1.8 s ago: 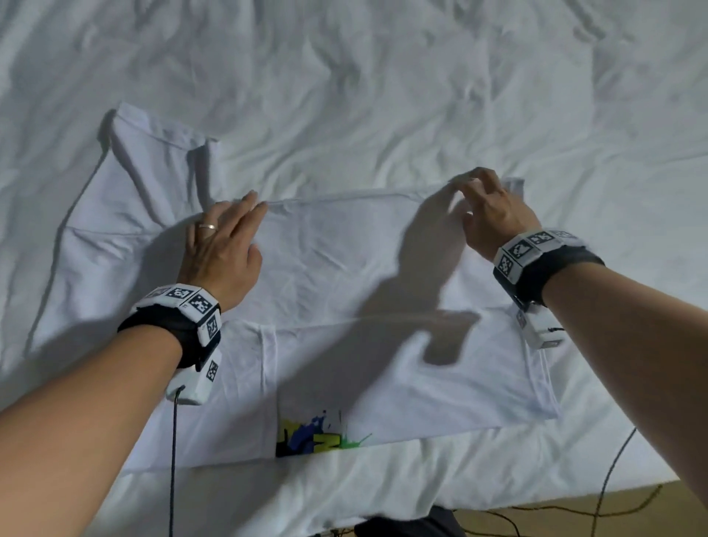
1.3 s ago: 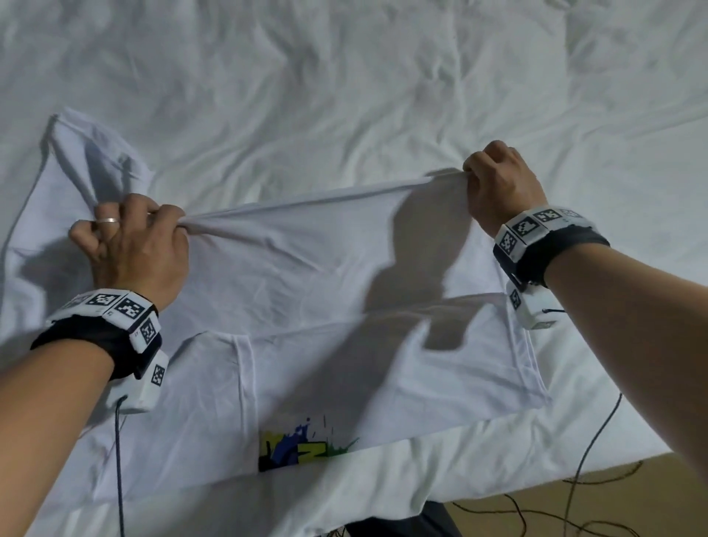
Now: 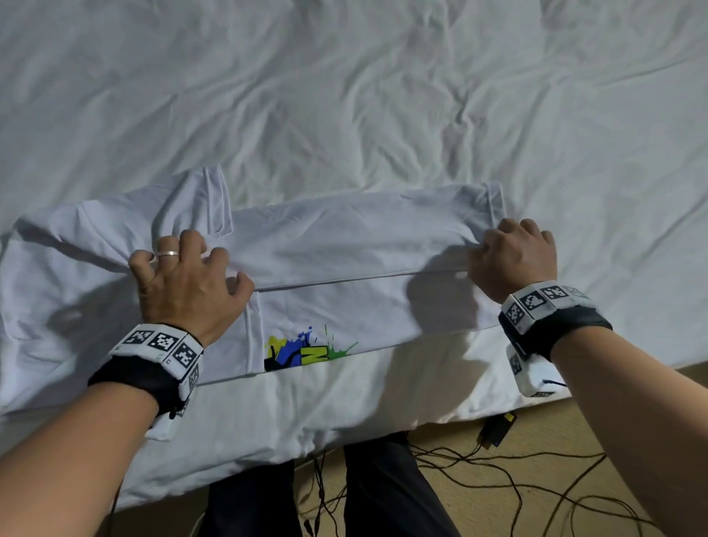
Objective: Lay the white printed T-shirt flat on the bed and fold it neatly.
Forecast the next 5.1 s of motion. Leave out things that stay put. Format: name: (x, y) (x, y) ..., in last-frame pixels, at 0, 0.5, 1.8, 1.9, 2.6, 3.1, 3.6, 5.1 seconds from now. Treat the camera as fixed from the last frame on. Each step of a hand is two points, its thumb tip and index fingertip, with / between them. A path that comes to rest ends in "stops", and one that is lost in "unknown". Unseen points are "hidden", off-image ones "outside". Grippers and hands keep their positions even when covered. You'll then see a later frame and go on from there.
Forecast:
white printed T-shirt: (271, 282) (286, 275) (242, 289) (232, 292) (205, 303) (214, 303) (211, 303) (194, 315)
left hand: (234, 276)/(212, 277) (307, 276)/(268, 227) (146, 352)/(123, 308) (105, 371)/(82, 329) (75, 407)/(60, 342) (63, 422)/(61, 417) (5, 298)/(13, 269) (5, 242)/(3, 241)
right hand: (480, 248)/(487, 253) (369, 255)/(379, 210) (202, 223)/(234, 220) (186, 210)/(226, 202) (117, 414)/(102, 377) (179, 397)/(187, 381) (46, 400)/(89, 371) (159, 233)/(163, 231)

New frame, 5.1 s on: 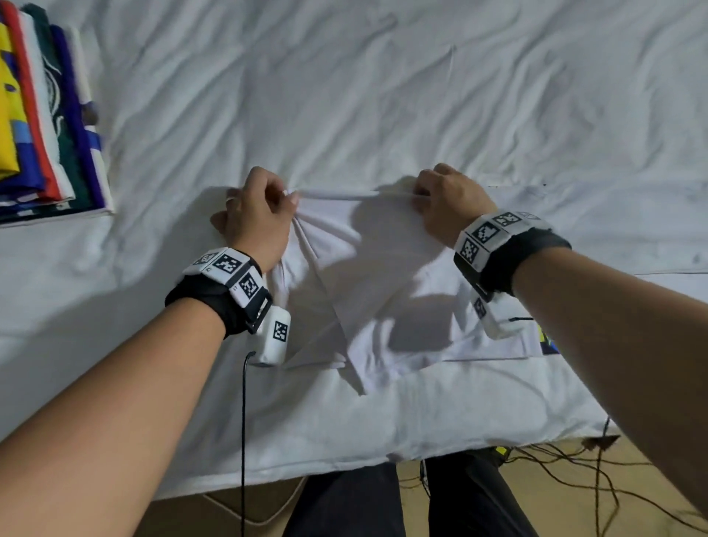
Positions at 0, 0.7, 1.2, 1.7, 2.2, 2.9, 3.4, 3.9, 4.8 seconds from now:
white printed T-shirt: (465, 288) (514, 272) (537, 289) (522, 272) (559, 257) (541, 261) (562, 268) (625, 269) (395, 298)
left hand: (284, 191)/(278, 190) (343, 289)/(330, 206) (353, 230)/(335, 221) (326, 197)/(316, 201) (397, 238)/(378, 189) (548, 317)/(531, 269) outside outside (323, 357)/(315, 374)
right hand: (423, 198)/(419, 196) (354, 384)/(375, 356) (482, 243)/(480, 255) (498, 187)/(499, 183) (451, 225)/(457, 189) (644, 236)/(635, 205) outside outside (330, 197)/(329, 196)

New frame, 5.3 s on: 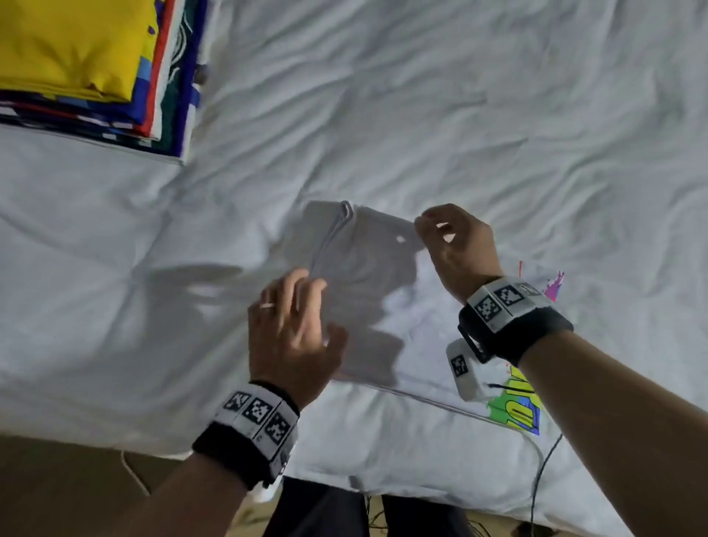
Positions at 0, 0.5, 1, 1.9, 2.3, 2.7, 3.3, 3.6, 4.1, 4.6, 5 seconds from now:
white printed T-shirt: (415, 316) (423, 312) (432, 314) (619, 237) (472, 370) (459, 385) (451, 378) (385, 332) outside outside outside
left hand: (335, 328)/(321, 294) (354, 258)/(334, 211) (354, 305)/(341, 236) (464, 213)/(446, 185) (313, 441)/(352, 415) (346, 385)/(312, 388) (362, 363)/(347, 337) (252, 312)/(248, 281) outside outside outside
right hand: (420, 217)/(422, 222) (514, 322)/(534, 290) (504, 358)/(516, 314) outside (582, 441)/(564, 409) (566, 420)/(566, 423) (538, 385)/(549, 374) (512, 317)/(531, 303) (33, 17)/outside outside outside/(129, 18)

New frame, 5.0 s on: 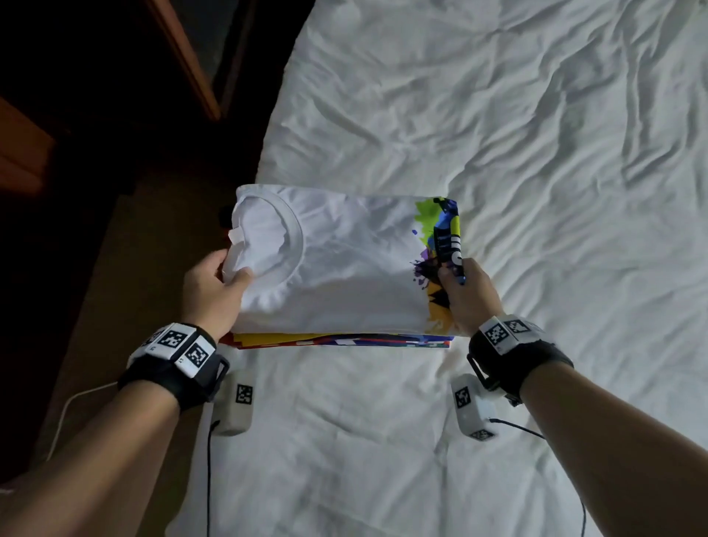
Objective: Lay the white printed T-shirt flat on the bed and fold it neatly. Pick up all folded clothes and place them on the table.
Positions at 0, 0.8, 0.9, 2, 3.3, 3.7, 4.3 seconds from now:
white printed T-shirt: (346, 264) (341, 266) (341, 266) (337, 294) (336, 370) (323, 425) (320, 419)
stack of folded colorful shirts: (343, 338) (343, 338) (343, 338) (343, 338) (340, 374) (326, 417) (326, 417)
left hand: (246, 268)/(243, 259) (265, 278)/(265, 278) (265, 279)/(268, 279) (306, 362)/(313, 387) (315, 428)/(313, 428) (277, 488)/(279, 479) (290, 459)/(289, 439)
right hand: (443, 267)/(447, 273) (427, 289)/(423, 305) (423, 295)/(417, 306) (447, 296)/(478, 258) (417, 411)/(420, 403) (414, 480)/(426, 463) (365, 443)/(378, 438)

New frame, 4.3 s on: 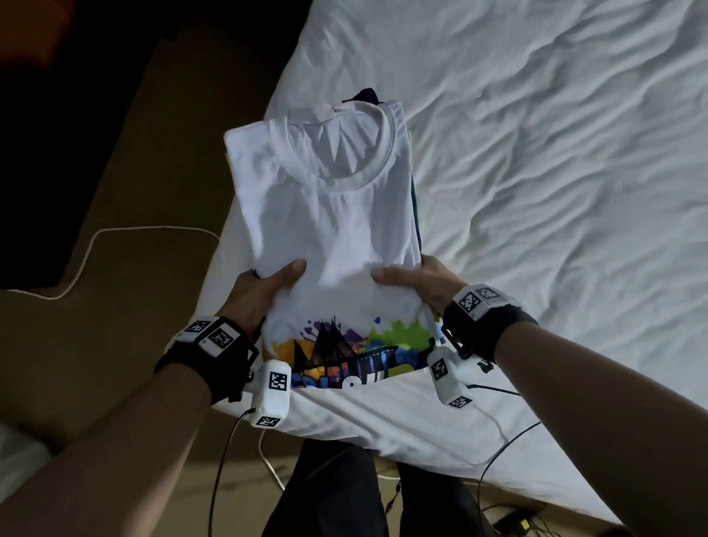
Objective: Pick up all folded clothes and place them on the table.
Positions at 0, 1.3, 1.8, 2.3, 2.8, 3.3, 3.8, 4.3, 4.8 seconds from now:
white printed T-shirt: (335, 249) outside outside outside outside outside outside outside outside
stack of folded colorful shirts: (337, 266) outside outside outside outside outside outside outside outside
left hand: (300, 268)/(300, 263) outside unknown
right hand: (376, 276)/(388, 282) outside unknown

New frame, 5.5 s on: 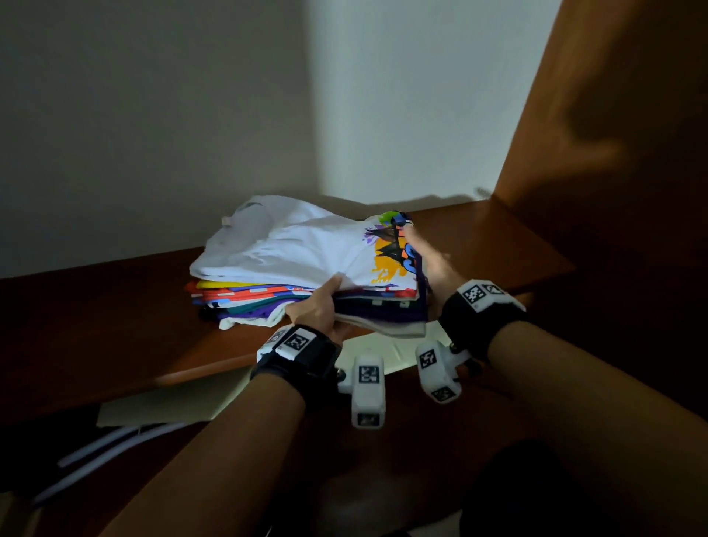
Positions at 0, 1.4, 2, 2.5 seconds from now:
white printed T-shirt: (310, 246) (343, 252) (356, 244) (354, 242)
stack of folded colorful shirts: (308, 290) (345, 285) (356, 273) (355, 272)
left hand: (349, 274)/(349, 288) (340, 293)/(315, 245) (362, 300)/(344, 244) (356, 308)/(350, 245)
right hand: (399, 236)/(409, 254) (379, 290)/(385, 242) (412, 289)/(407, 241) (408, 290)/(398, 247)

